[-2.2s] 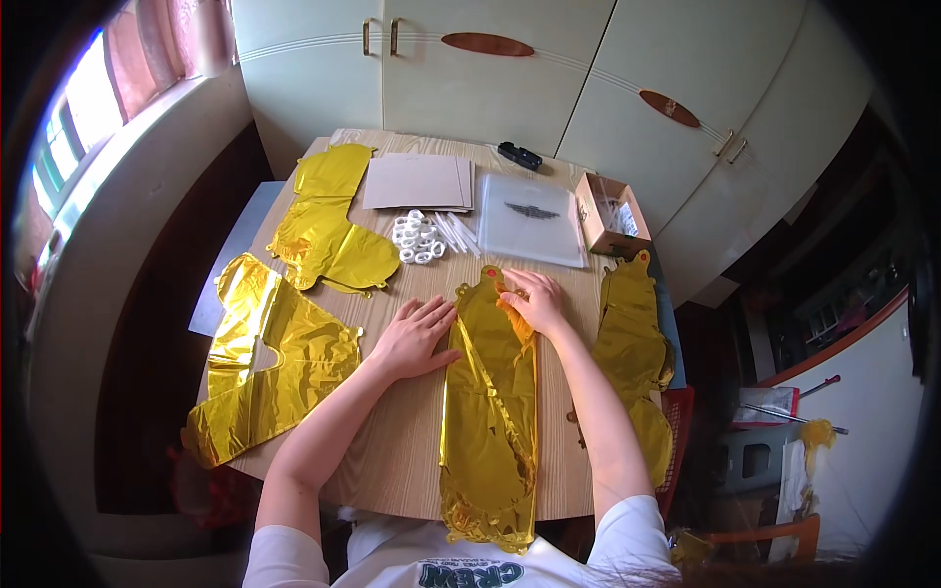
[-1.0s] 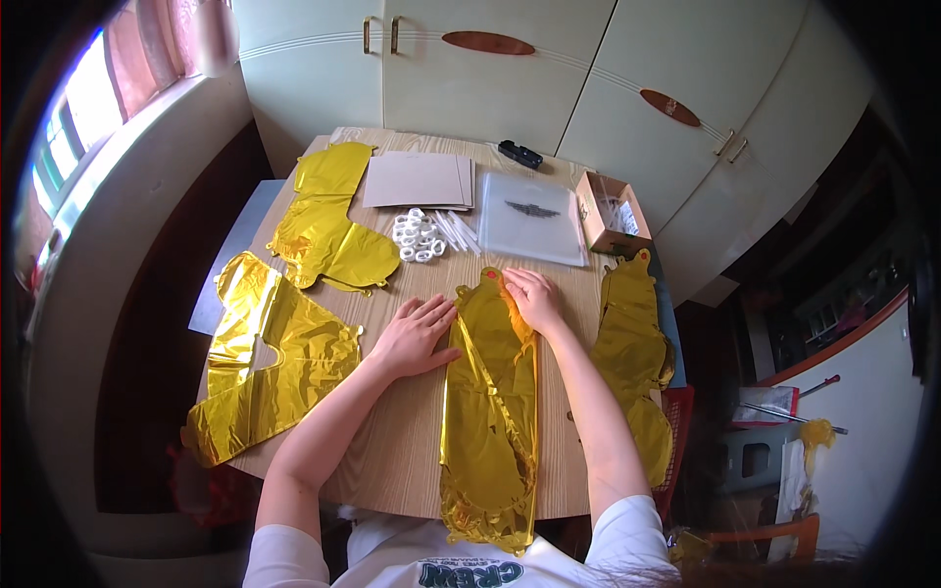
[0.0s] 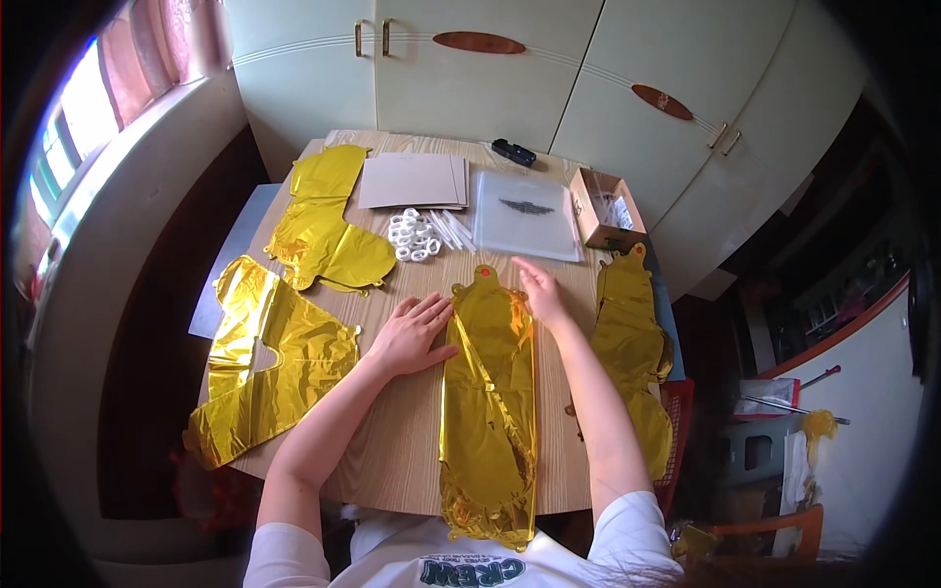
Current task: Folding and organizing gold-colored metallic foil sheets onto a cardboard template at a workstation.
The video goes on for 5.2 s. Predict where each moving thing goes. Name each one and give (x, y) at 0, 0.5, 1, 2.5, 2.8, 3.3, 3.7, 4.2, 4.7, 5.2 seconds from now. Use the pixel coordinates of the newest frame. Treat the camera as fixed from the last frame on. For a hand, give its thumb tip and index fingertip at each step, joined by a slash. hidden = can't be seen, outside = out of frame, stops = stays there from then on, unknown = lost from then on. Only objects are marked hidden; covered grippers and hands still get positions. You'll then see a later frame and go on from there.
long folded gold foil balloon: (488, 403) (488, 405) (479, 395) (478, 384) (480, 419) stops
cardboard backing card: (413, 179) (413, 179) (413, 179) (410, 175) (429, 176) (483, 357) stops
right hand: (518, 272)/(508, 263) (529, 377)/(526, 352) (511, 398)/(506, 373) (505, 400)/(504, 376) (518, 388)/(516, 365) (534, 369)/(551, 330) (529, 379)/(528, 356) (506, 392)/(497, 378) (506, 397)/(497, 383) (504, 402)/(498, 386)

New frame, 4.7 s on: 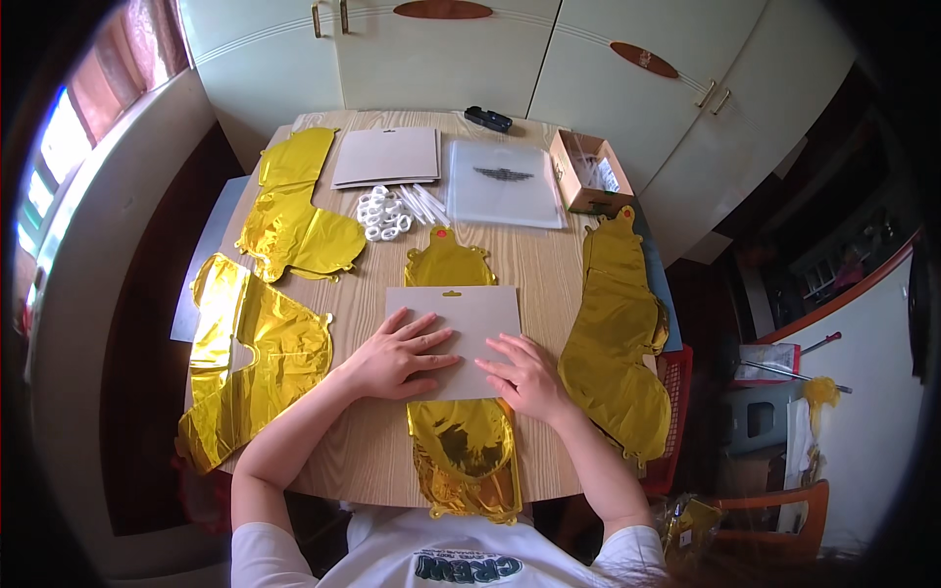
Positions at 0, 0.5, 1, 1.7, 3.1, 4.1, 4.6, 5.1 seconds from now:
long folded gold foil balloon: (459, 404) (459, 404) (459, 404) (459, 404) (450, 341) (434, 372) stops
cardboard backing card: (453, 341) (452, 344) (452, 344) (453, 345) (452, 344) (437, 376) stops
right hand: (489, 378)/(480, 364) (488, 383)/(481, 367) (489, 383)/(481, 367) (486, 390)/(481, 365) (486, 353)/(506, 297) (469, 437)/(492, 370) (476, 422)/(492, 371) (476, 420)/(490, 372)

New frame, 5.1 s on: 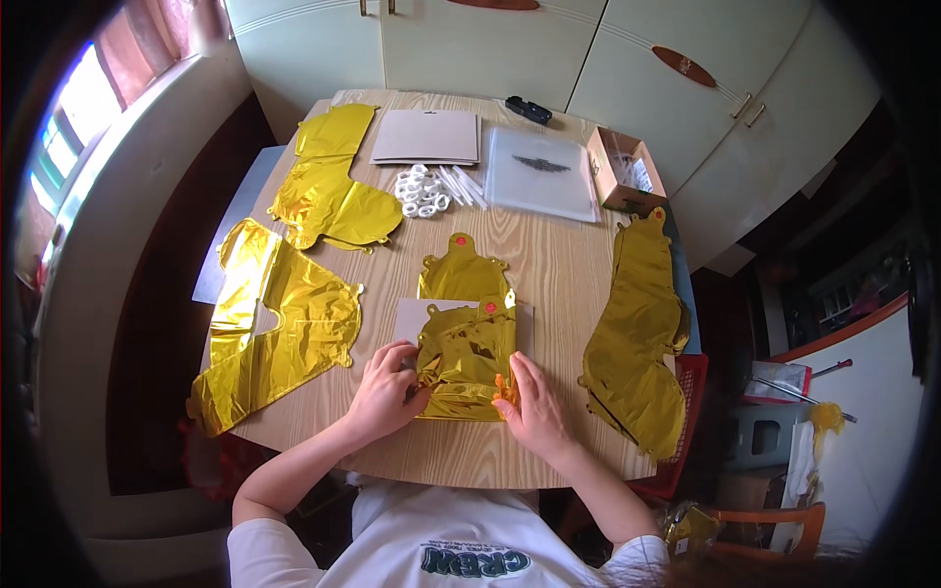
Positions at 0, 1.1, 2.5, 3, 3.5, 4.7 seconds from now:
left hand: (424, 394)/(413, 387) (499, 475)/(497, 412) (497, 480)/(495, 413) unknown
right hand: (497, 402)/(516, 356) (502, 386)/(513, 345) (494, 345)/(519, 300) (495, 317)/(486, 302) (489, 318)/(484, 299) (465, 399)/(464, 356)

